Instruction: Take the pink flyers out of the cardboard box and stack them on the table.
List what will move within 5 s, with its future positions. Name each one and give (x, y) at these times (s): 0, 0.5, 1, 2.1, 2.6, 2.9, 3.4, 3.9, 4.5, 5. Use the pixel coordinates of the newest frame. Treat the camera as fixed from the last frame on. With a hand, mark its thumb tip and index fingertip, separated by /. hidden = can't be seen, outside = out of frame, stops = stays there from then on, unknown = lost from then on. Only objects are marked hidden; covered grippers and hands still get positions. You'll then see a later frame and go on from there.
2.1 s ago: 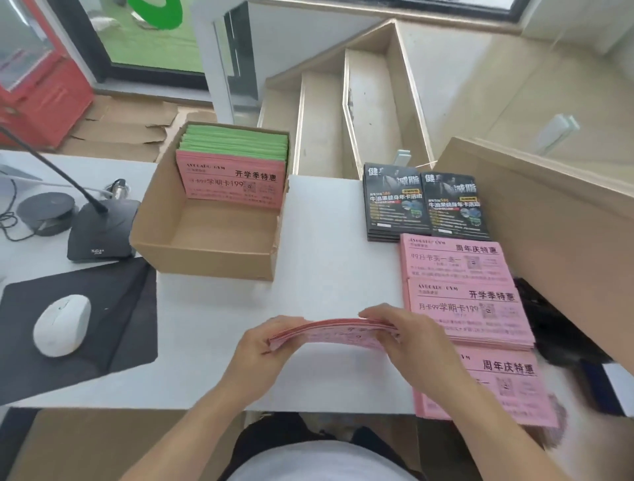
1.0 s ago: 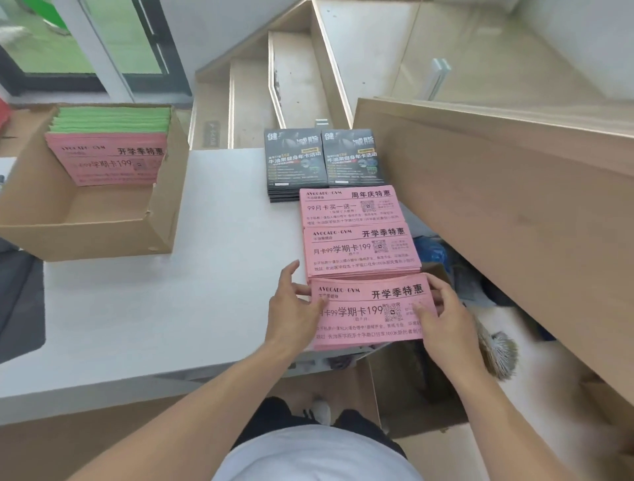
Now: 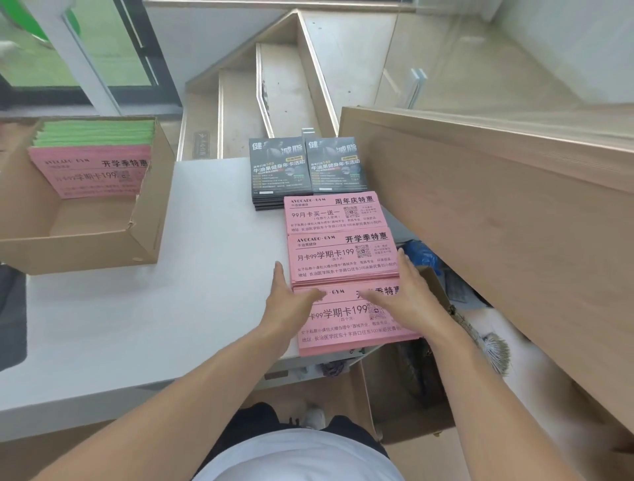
bunch of pink flyers: (355, 316) (353, 316) (374, 315) (374, 315) (374, 315) (374, 315) (374, 315) hidden hidden hidden
bunch of pink flyers: (91, 172) (91, 172) (91, 172) (58, 181) (65, 211) (171, 296) (191, 313) (353, 317) (354, 315) (355, 312)
left hand: (321, 290)/(281, 262) (326, 287)/(312, 261) (178, 237)/(145, 203) (51, 192)/(18, 158) (50, 221)/(49, 202) (151, 306)/(157, 294) (162, 320)/(153, 290) (306, 303)/(279, 261) (336, 333)/(314, 296) (342, 345)/(310, 276)
right hand: (356, 292)/(396, 247) (361, 280)/(389, 252) (229, 245)/(231, 210) (116, 181)/(82, 148) (147, 203)/(107, 152) (236, 292)/(206, 261) (244, 300)/(239, 261) (392, 306)/(415, 262) (391, 302)/(414, 274) (382, 298)/(412, 267)

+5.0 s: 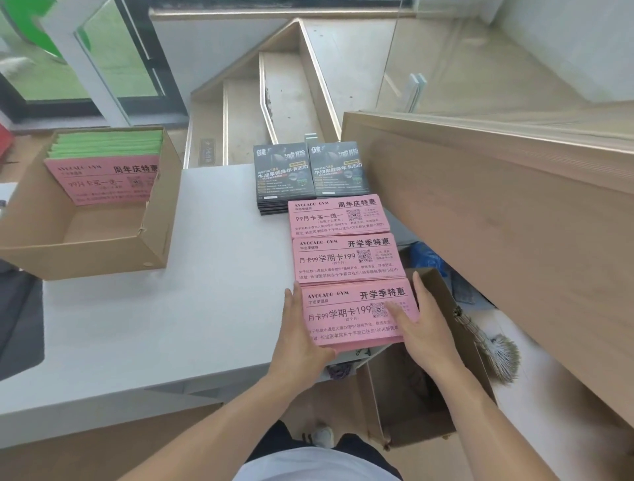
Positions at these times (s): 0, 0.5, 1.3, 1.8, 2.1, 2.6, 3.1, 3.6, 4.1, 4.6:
bunch of pink flyers: (359, 312) (396, 323) stops
left hand: (347, 345)/(314, 277) (182, 246)/(163, 222) (86, 205)/(77, 188) (89, 204)/(68, 178) (94, 208)/(62, 175) (113, 210)/(91, 182) (111, 204)/(84, 162) (116, 207)/(102, 174) (116, 207)/(102, 174) (102, 195)/(85, 165)
right hand: (385, 298)/(414, 267) (228, 259)/(219, 224) (133, 185)/(104, 148) (133, 176)/(111, 161) (130, 175)/(113, 160) (125, 164)/(115, 144) (127, 169)/(117, 148) (116, 151)/(106, 130) (126, 175)/(102, 142) (119, 158)/(99, 137)

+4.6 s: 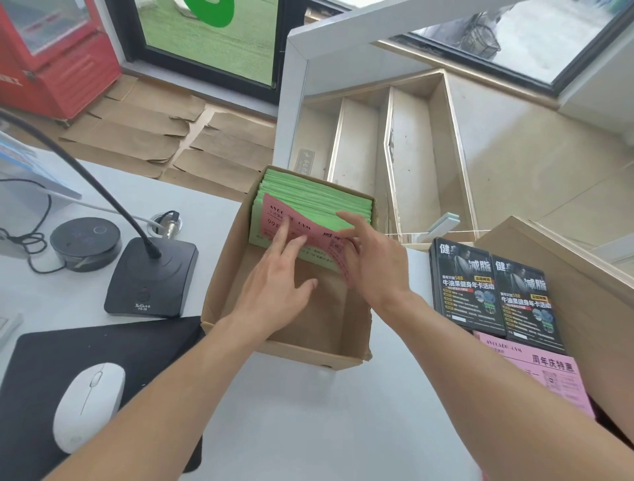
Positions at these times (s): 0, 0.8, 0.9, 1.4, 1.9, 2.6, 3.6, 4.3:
thin bunch of pink flyers: (310, 236) (367, 302) (368, 304) (309, 237) (306, 244) (332, 215) (424, 461) (562, 451)
left hand: (317, 277)/(306, 231) (314, 270)/(306, 260) (311, 274)/(297, 263) (255, 221)/(260, 200) (261, 226)/(261, 223) (250, 223)/(249, 187) (385, 457)/(396, 436) (511, 409)/(507, 383)
right hand: (350, 241)/(339, 211) (406, 287)/(409, 253) (404, 283)/(407, 252) (355, 231)/(345, 206) (344, 239)/(335, 214) (379, 215)/(379, 190) (476, 472)/(479, 444) (626, 454)/(617, 436)

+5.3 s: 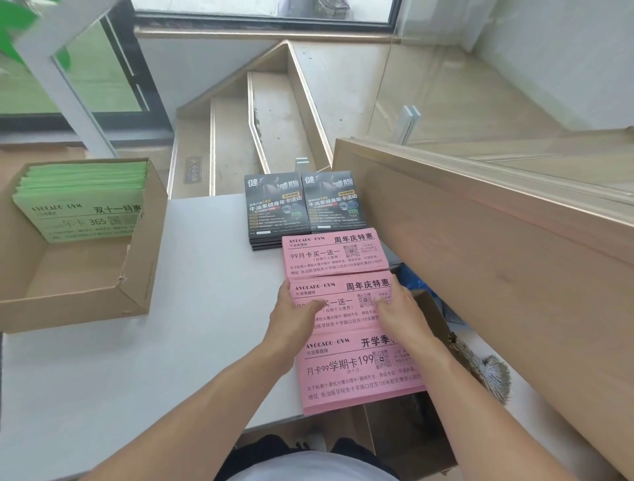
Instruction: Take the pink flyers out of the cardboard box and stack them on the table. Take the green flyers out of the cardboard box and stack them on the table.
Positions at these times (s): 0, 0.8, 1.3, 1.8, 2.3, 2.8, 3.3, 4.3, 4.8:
bunch of pink flyers: (362, 367) (360, 363) (362, 363) (341, 361) stops
bunch of green flyers: (81, 217) (81, 217) (81, 217) (81, 217) (81, 217) (81, 217) (69, 211) (63, 253) (19, 215)
left hand: (319, 300)/(305, 280) (361, 411)/(328, 309) (344, 401)/(331, 317) (346, 377)/(305, 306) (138, 298)/(87, 267) (78, 295)/(65, 245) (81, 290)/(62, 236) (20, 274)/(10, 237) outside
right hand: (376, 295)/(372, 280) (380, 405)/(394, 342) (393, 389)/(400, 354) (347, 353)/(353, 312) (142, 281)/(127, 256) (104, 236)/(104, 194) (104, 216)/(82, 178) (101, 223)/(74, 217) (66, 195)/(43, 178)

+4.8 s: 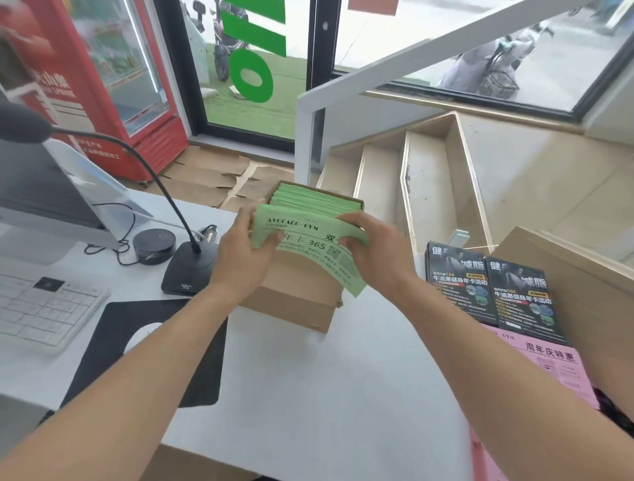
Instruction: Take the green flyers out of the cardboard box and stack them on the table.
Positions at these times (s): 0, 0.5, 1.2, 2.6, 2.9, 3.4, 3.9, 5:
bunch of green flyers: (312, 243) (296, 239) (281, 229) (371, 374) (391, 354) (386, 353) (401, 346) (407, 334)
left hand: (282, 232)/(270, 205) (276, 255)/(261, 214) (278, 242)/(237, 194) (367, 377)/(369, 375) (408, 365)/(401, 343) (404, 350)/(396, 333) (376, 352)/(365, 319) (377, 354)/(372, 303)
right hand: (347, 237)/(337, 220) (327, 239)/(313, 225) (321, 234)/(299, 217) (393, 383)/(384, 366) (402, 367)/(400, 344) (401, 384)/(399, 357) (431, 332)/(421, 311) (445, 362)/(418, 331)

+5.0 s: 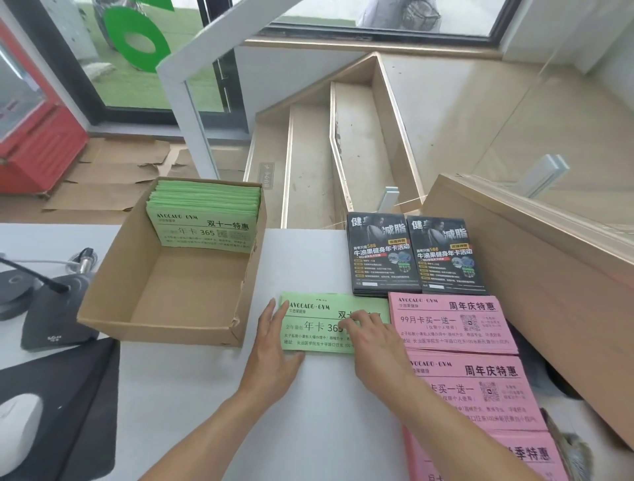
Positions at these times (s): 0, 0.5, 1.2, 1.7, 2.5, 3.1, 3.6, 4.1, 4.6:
bunch of green flyers: (332, 323) (334, 322) (320, 329) stops
bunch of green flyers: (202, 229) (202, 229) (202, 229) (198, 229) (199, 232) (194, 232) (184, 230) (262, 329) (277, 371)
left hand: (300, 355)/(287, 301) (283, 348)/(284, 322) (179, 265)/(161, 228) (193, 258)/(151, 218) (196, 259)/(160, 221) (198, 261)/(171, 223) (145, 221)/(110, 208) (224, 321)/(239, 306) (265, 376)/(266, 358)
right hand: (370, 347)/(341, 319) (338, 350)/(324, 325) (211, 231)/(196, 206) (224, 234)/(203, 219) (233, 235)/(204, 214) (214, 234)/(191, 208) (195, 225)/(179, 180) (277, 344)/(272, 327) (296, 382)/(287, 361)

